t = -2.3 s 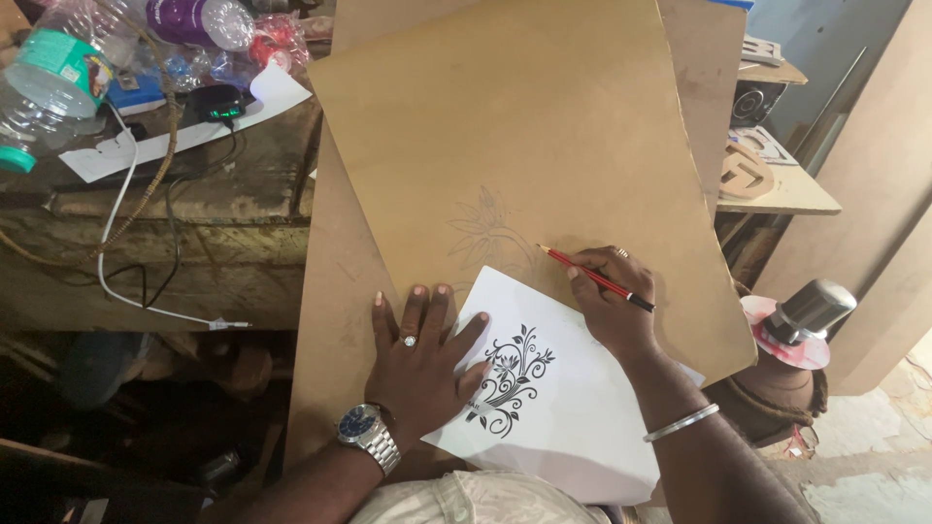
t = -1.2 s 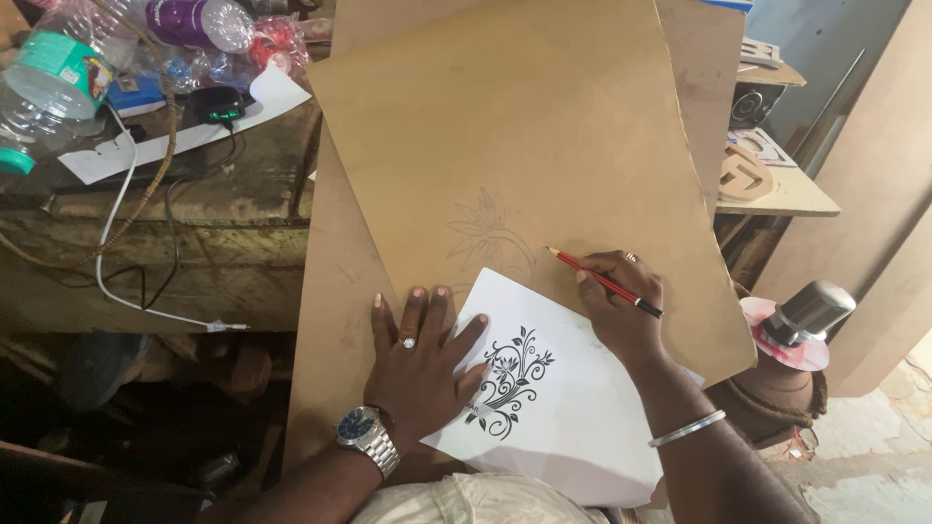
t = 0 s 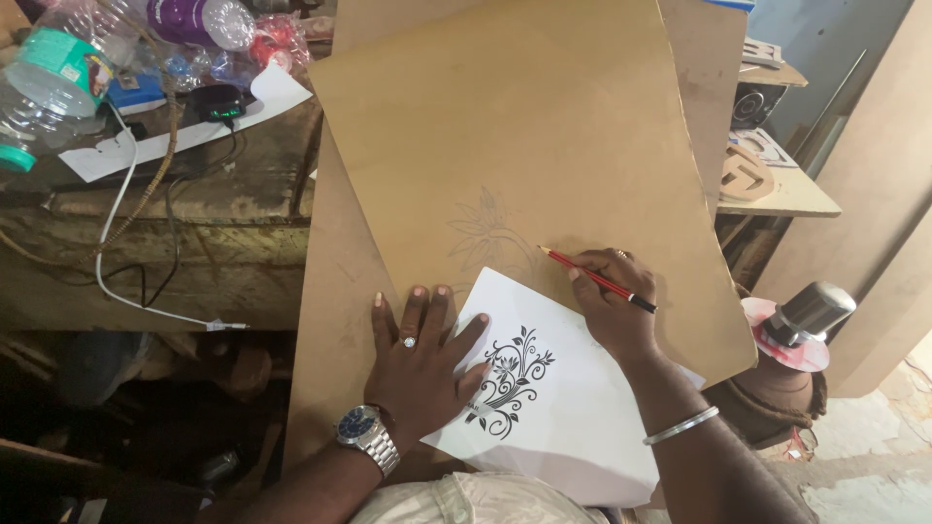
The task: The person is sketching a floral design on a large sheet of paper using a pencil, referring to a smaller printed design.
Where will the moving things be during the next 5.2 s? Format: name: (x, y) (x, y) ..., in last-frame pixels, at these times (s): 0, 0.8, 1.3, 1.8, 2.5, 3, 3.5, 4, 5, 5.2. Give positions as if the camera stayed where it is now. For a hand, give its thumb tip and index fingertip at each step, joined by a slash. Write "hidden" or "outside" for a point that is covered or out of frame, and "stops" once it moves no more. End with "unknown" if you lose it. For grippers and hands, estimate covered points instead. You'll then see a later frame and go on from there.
red and black pencil: (597, 278) (608, 281) (624, 276) (635, 259) (653, 248) (653, 248) (647, 248) (639, 258) (620, 278) (615, 281)
right hand: (575, 271)/(578, 264) (586, 273)/(589, 266) (602, 268)/(603, 261) (614, 250)/(616, 243) (635, 235)/(635, 229) (636, 236)/(636, 230) (627, 237)/(629, 231) (617, 246)/(623, 241) (597, 269)/(601, 261) (594, 272)/(594, 264)

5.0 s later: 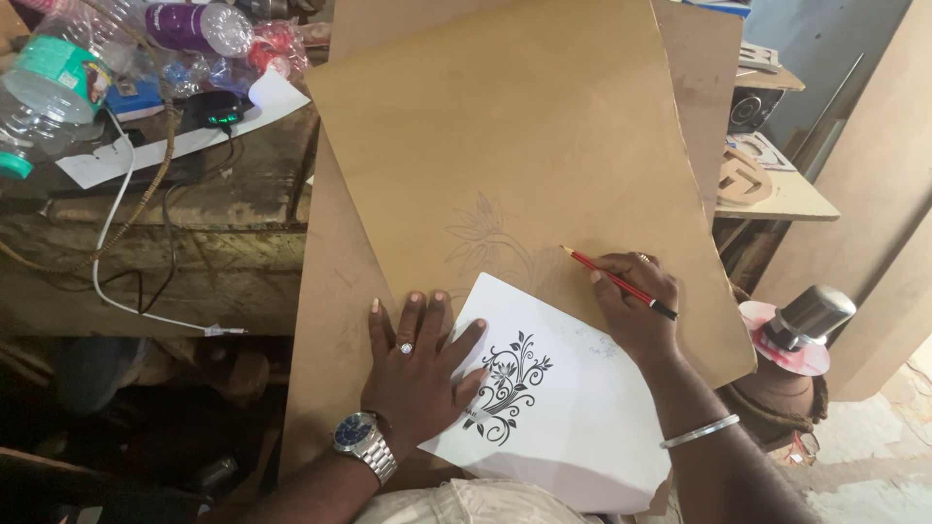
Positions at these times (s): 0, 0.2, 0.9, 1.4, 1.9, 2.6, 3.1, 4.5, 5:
red and black pencil: (619, 282) (613, 285) (592, 286) (592, 285) (600, 272) stops
right hand: (596, 274)/(600, 265) (593, 277)/(593, 268) (573, 279)/(574, 270) (571, 278)/(574, 267) (579, 267)/(582, 258) stops

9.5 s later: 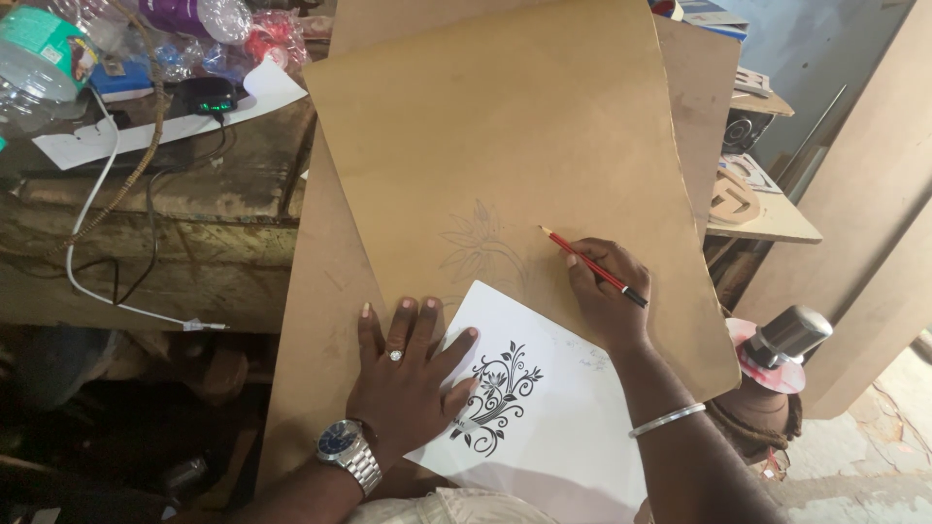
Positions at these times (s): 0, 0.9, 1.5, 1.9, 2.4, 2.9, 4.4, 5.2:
red and black pencil: (594, 266) (608, 262) (624, 265) (632, 269) (626, 265) (613, 258) (592, 265) (593, 273)
right hand: (573, 257)/(578, 247) (593, 248)/(596, 240) (610, 249)/(613, 243) (618, 252)/(620, 248) (613, 249)/(615, 244) (599, 245)/(599, 238) (572, 259)/(573, 253) (572, 271)/(575, 263)

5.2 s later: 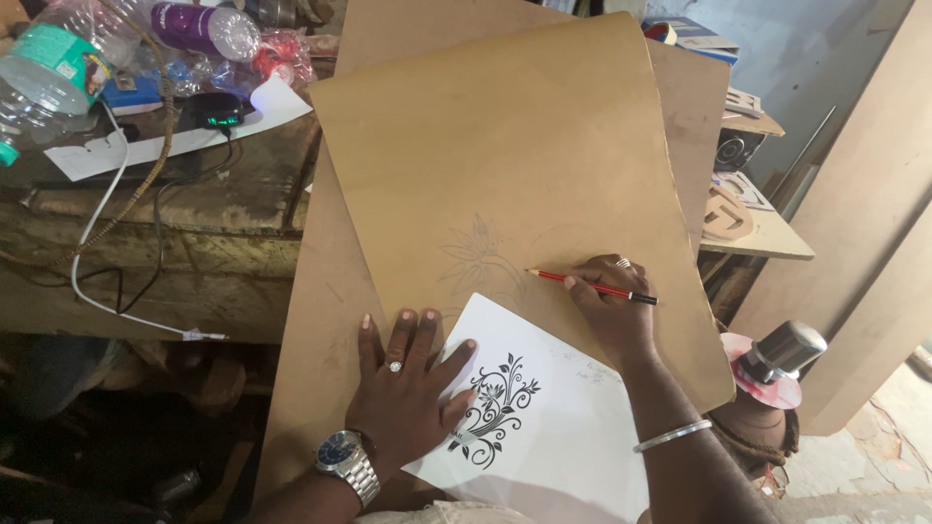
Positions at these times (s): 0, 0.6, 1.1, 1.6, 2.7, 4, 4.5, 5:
red and black pencil: (591, 287) (597, 288) (618, 284) (649, 287) (639, 278) (648, 279) (626, 294) (622, 295)
right hand: (570, 284)/(574, 276) (574, 286)/(577, 280) (594, 276)/(592, 278) (628, 277)/(629, 270) (620, 266)/(620, 261) (629, 266)/(629, 261) (603, 288)/(603, 281) (599, 289)/(600, 284)

